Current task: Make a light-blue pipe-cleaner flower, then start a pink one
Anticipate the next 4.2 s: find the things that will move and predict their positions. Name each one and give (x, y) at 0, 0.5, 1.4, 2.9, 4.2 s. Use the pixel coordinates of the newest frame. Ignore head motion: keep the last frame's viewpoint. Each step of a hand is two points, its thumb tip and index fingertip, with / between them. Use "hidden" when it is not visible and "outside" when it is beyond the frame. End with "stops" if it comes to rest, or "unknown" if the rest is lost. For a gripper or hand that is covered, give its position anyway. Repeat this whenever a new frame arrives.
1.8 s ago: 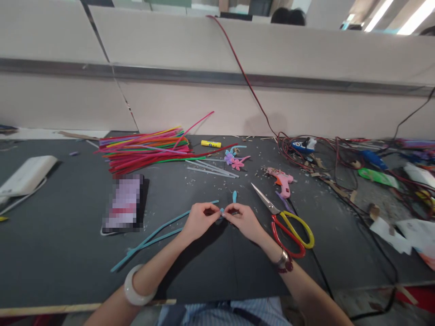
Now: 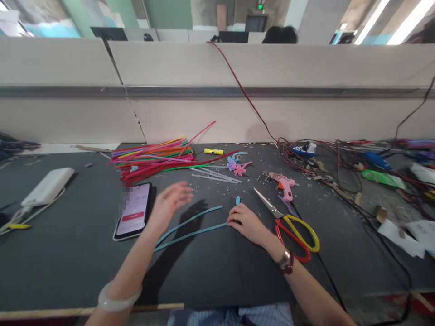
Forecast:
long light-blue pipe cleaner: (184, 237) (191, 244) (224, 253) (227, 248) (225, 252)
left hand: (175, 180)/(182, 181) (225, 218)/(226, 227) (231, 217)/(231, 218) (235, 221)/(231, 224) (235, 218)/(236, 223)
right hand: (229, 223)/(226, 225) (234, 214)/(232, 216) (234, 212)/(235, 211) (239, 207)/(233, 207) (236, 207)/(235, 206)

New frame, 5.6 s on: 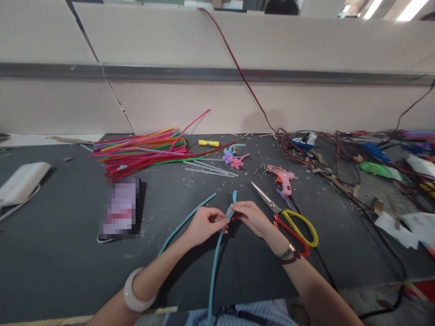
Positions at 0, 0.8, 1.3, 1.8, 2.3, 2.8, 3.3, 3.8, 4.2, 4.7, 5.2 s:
long light-blue pipe cleaner: (215, 258) (211, 259) (213, 253) (198, 256) (199, 252) (196, 253) (204, 251) (209, 250) (202, 248) (237, 258) (249, 186)
left hand: (230, 221)/(229, 225) (225, 219)/(230, 217) (227, 211)/(232, 214) (229, 213)/(232, 214) (230, 217)/(232, 215) (228, 214)/(232, 217) (228, 215)/(233, 219) (223, 207)/(225, 207) (222, 208)/(224, 207) (221, 206)/(222, 202) (225, 209)/(224, 204)
right hand: (232, 207)/(229, 214) (232, 205)/(229, 212) (234, 205)/(232, 212) (234, 202)/(229, 209) (235, 202)/(230, 209) (235, 202)/(230, 209) (235, 203)/(232, 212) (231, 218)/(220, 216) (225, 218)/(219, 218) (227, 220)/(219, 216) (229, 212)/(228, 212)

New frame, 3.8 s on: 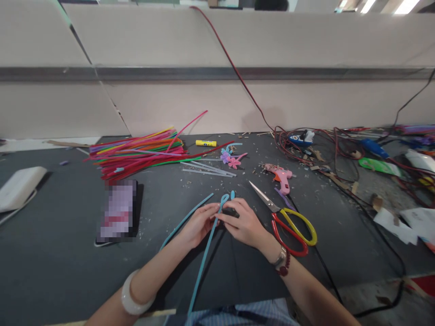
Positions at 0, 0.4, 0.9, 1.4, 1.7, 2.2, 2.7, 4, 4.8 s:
long light-blue pipe cleaner: (206, 252) (200, 250) (234, 258) (246, 186) (234, 188) (234, 183) (235, 187) (237, 187) (236, 193)
left hand: (220, 208)/(223, 208) (220, 208)/(222, 208) (219, 207)/(219, 202) (222, 209)/(221, 205) (224, 214)/(225, 208) (226, 216)/(225, 211) (229, 223)/(226, 218) (226, 221)/(223, 217) (227, 219)/(226, 210)
right hand: (229, 219)/(217, 217) (222, 219)/(216, 218) (224, 220)/(216, 217) (226, 213)/(225, 213) (227, 210)/(227, 210) (227, 210)/(228, 210) (228, 211)/(230, 209) (235, 209)/(228, 203) (234, 207)/(233, 202)

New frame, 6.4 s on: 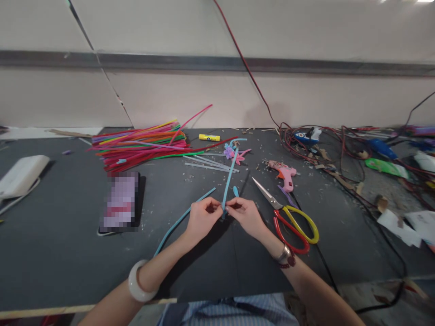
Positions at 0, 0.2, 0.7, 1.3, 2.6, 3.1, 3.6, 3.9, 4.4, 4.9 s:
long light-blue pipe cleaner: (228, 184) (225, 184) (227, 187) (233, 193) (236, 192) (233, 193) (228, 210) (227, 210) (227, 208) (225, 207)
right hand: (226, 209)/(225, 207) (226, 207)/(224, 204) (228, 205)/(227, 204) (235, 205)/(225, 201) (230, 207)/(228, 207) (237, 203)/(227, 198) (236, 209)/(228, 205) (234, 211)/(225, 207) (235, 208)/(227, 207) (231, 210)/(225, 207)

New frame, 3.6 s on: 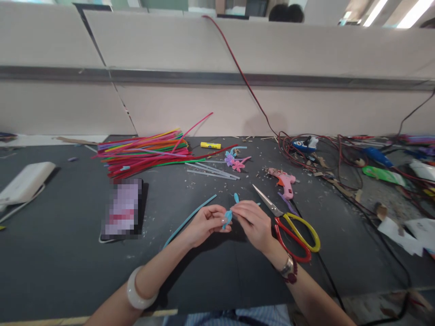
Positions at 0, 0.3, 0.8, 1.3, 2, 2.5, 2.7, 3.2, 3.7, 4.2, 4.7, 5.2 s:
left hand: (227, 221)/(227, 216) (227, 221)/(226, 214) (228, 218)/(226, 215) (226, 216)/(224, 213) (225, 214)/(228, 212) (223, 213)/(222, 207) (223, 213)/(223, 206) (224, 215)/(225, 209) (223, 210)/(226, 208) stops

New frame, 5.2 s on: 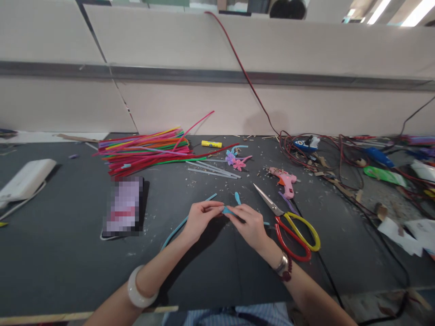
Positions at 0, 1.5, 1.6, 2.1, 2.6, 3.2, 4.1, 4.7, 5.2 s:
long light-blue pipe cleaner: (228, 212) (227, 210) (227, 209) (226, 213) (235, 214) (234, 227) (227, 236) (226, 207) (227, 221)
left hand: (223, 209)/(224, 205) (220, 206)/(220, 203) (219, 206)/(219, 202) (219, 204)/(220, 202) (227, 214)/(228, 206) (231, 217)/(234, 220) (234, 227)/(233, 232) (225, 214)/(224, 213) (231, 221)/(231, 222)
right hand: (230, 215)/(225, 209) (230, 213)/(229, 219) (231, 213)/(228, 219) (229, 216)/(226, 217) (231, 212)/(228, 212) (231, 211)/(230, 208) (233, 209)/(232, 214) (243, 204)/(240, 195) (244, 197)/(237, 199)

